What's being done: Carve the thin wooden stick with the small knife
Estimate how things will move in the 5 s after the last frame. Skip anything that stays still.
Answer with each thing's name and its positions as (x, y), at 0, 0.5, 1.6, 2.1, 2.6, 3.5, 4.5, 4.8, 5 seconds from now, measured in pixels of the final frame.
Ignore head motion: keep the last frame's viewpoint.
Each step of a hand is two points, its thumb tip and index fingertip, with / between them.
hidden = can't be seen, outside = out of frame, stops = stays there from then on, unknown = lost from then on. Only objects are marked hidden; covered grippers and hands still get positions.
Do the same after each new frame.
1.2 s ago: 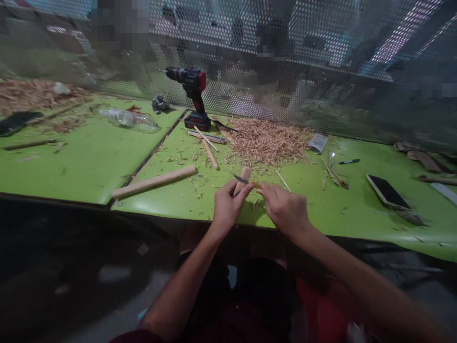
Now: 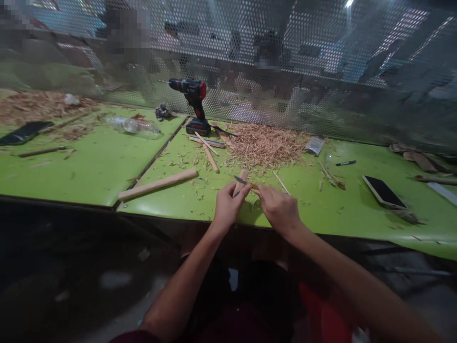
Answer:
flat wooden stick with blue marks: (239, 190) (237, 194) (238, 227) (228, 228) (222, 242) (218, 263) (216, 237) (224, 235) (248, 249)
small carving knife: (252, 186) (253, 188) (255, 207) (274, 177) (241, 212) (242, 223) (251, 241) (275, 227) (280, 204)
left hand: (254, 184)/(244, 195) (253, 186)/(241, 198) (266, 212)/(247, 221) (255, 210)/(238, 220) (250, 235)/(234, 232) (251, 260)/(232, 249) (213, 210)/(214, 220) (232, 238)/(225, 229) (240, 285)/(240, 255)
right hand: (257, 190)/(258, 186) (255, 193)/(256, 189) (264, 212)/(254, 204) (277, 183)/(273, 178) (251, 218)/(240, 209) (252, 229)/(242, 219) (253, 243)/(243, 240) (263, 230)/(261, 228) (264, 214)/(266, 215)

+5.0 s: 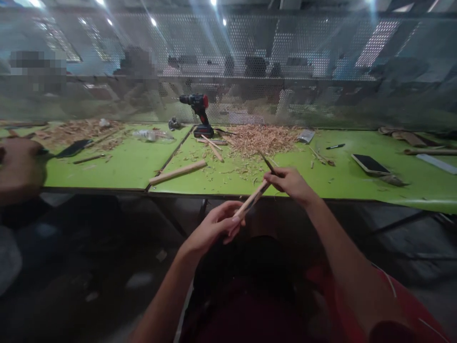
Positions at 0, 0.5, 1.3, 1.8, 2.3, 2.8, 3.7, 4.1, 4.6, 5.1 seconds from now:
flat wooden stick with blue marks: (250, 202) (239, 185) (239, 188) (239, 186) (240, 186) (237, 187) (240, 186) (245, 189) (244, 187) (243, 190)
small carving knife: (271, 169) (246, 200) (247, 205) (246, 208) (246, 208) (246, 205) (249, 204) (254, 202) (253, 202) (253, 206)
left hand: (245, 216)/(245, 209) (249, 197)/(239, 209) (251, 201)/(238, 213) (252, 204)/(242, 212) (253, 202)/(239, 214) (251, 198)/(238, 211) (254, 199)/(242, 210) (251, 201)/(244, 206) (252, 201)/(248, 198) (253, 205)/(246, 205)
right hand: (259, 176)/(263, 181) (251, 201)/(242, 197) (252, 209)/(245, 203) (253, 210)/(247, 202) (252, 209)/(249, 203) (251, 207)/(250, 200) (255, 207)/(252, 199) (258, 204)/(255, 201) (257, 204)/(253, 198) (256, 209)/(252, 204)

